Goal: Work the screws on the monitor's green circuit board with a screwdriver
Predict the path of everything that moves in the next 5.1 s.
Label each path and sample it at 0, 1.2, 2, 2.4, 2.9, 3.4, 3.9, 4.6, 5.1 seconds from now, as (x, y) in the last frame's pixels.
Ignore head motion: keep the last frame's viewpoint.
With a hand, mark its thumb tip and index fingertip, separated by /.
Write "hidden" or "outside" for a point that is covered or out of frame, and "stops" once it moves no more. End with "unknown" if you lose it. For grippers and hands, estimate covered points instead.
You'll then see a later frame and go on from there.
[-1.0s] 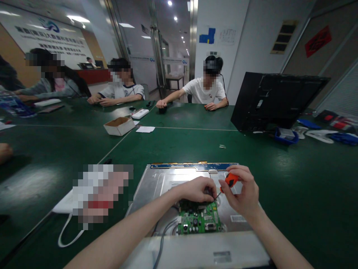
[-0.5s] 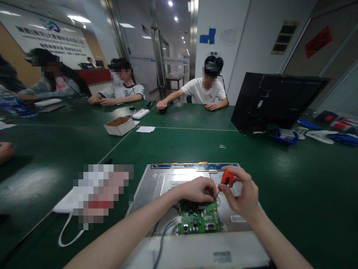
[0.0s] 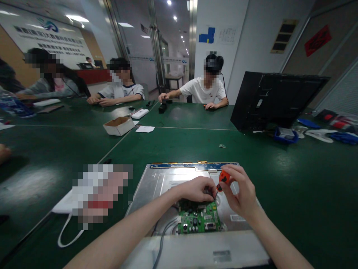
orange and black screwdriver: (223, 180) (228, 181) (230, 181) (218, 180) (228, 180) (230, 181) (219, 180) (226, 180) (223, 180)
right hand: (224, 183)/(223, 171) (221, 182)/(229, 170) (222, 182)/(232, 175) (223, 183)/(217, 172) (224, 181)/(227, 172) (223, 182)/(234, 172) (225, 183)/(219, 172) (223, 183)/(227, 171) (223, 184)/(225, 174)

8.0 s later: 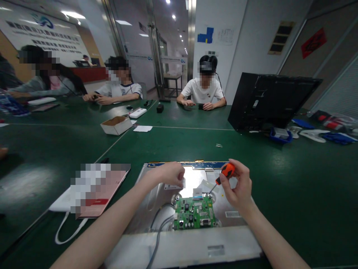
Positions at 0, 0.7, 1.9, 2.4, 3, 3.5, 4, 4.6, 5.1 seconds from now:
orange and black screwdriver: (225, 173) (242, 183) (250, 199) (245, 204) (247, 205) (247, 204) (247, 205) (250, 203) (255, 210)
left hand: (181, 185)/(179, 182) (204, 197)/(206, 202) (213, 226)/(213, 228) (212, 229)/(213, 229) (212, 232)/(214, 226) (212, 230)/(213, 224) (216, 229)/(214, 226) (215, 226)/(214, 227) (214, 229)/(213, 227)
right hand: (223, 175)/(228, 161) (238, 184)/(247, 169) (249, 199)/(260, 188) (244, 206)/(258, 194) (245, 205)/(261, 195) (245, 205)/(261, 194) (244, 206)/(261, 195) (247, 205)/(265, 194) (255, 210)/(273, 199)

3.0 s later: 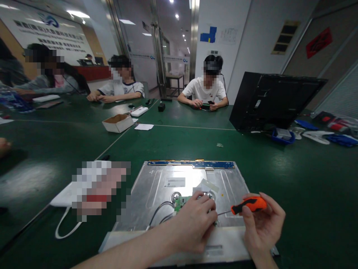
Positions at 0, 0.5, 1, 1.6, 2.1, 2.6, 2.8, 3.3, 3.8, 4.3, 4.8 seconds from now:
orange and black screwdriver: (246, 205) (247, 205) (247, 205) (249, 204) (255, 211) (252, 211) (249, 212) (242, 214) (236, 214) (234, 214) (231, 209)
left hand: (210, 232)/(213, 227) (211, 230)/(211, 224) (214, 230)/(213, 226) (214, 226)/(213, 227) (213, 230)/(211, 227) (211, 230)/(212, 227) (212, 231)/(213, 228) (212, 230)/(212, 228) (211, 234)/(214, 228) stops
right hand: (244, 206)/(261, 195) (244, 206)/(261, 195) (244, 207)/(261, 196) (246, 205)/(265, 195) (254, 211)/(273, 200) (252, 211)/(269, 200) (247, 211)/(265, 200) (240, 216)/(252, 202) (232, 216)/(244, 204) (230, 217)/(240, 204) (224, 211)/(233, 200)

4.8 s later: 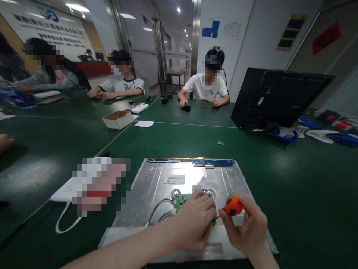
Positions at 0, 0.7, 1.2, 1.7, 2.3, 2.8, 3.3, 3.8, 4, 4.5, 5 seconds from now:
right hand: (224, 210)/(233, 199) (227, 210)/(243, 204) (231, 217)/(237, 203) (227, 214)/(238, 204) (229, 216)/(240, 204) (229, 216)/(240, 203) (228, 216)/(239, 203) (229, 217)/(240, 203) (229, 216)/(240, 203) (227, 211)/(240, 204) (230, 215)/(242, 205)

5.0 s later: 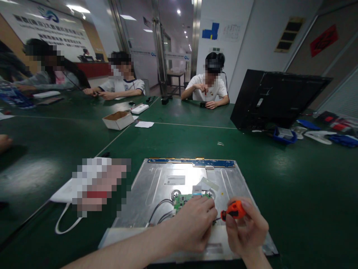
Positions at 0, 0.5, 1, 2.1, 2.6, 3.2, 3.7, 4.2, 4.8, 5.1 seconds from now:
right hand: (230, 215)/(242, 205) (228, 220)/(237, 206) (229, 217)/(237, 207) (229, 220)/(234, 206) (224, 211)/(240, 205) (225, 205)/(247, 204) (228, 216)/(232, 202) (229, 218)/(234, 204) (226, 214)/(235, 204) (232, 220)/(234, 203)

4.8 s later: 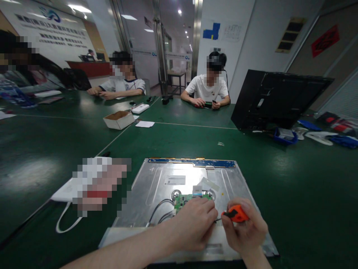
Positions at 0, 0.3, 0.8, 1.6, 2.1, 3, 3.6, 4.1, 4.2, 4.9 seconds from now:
right hand: (227, 215)/(236, 205) (233, 220)/(235, 204) (227, 214)/(237, 204) (224, 215)/(238, 206) (231, 217)/(238, 205) (232, 216)/(245, 207) (236, 222)/(238, 203) (229, 210)/(238, 202) (231, 215)/(239, 203) (230, 217)/(239, 206)

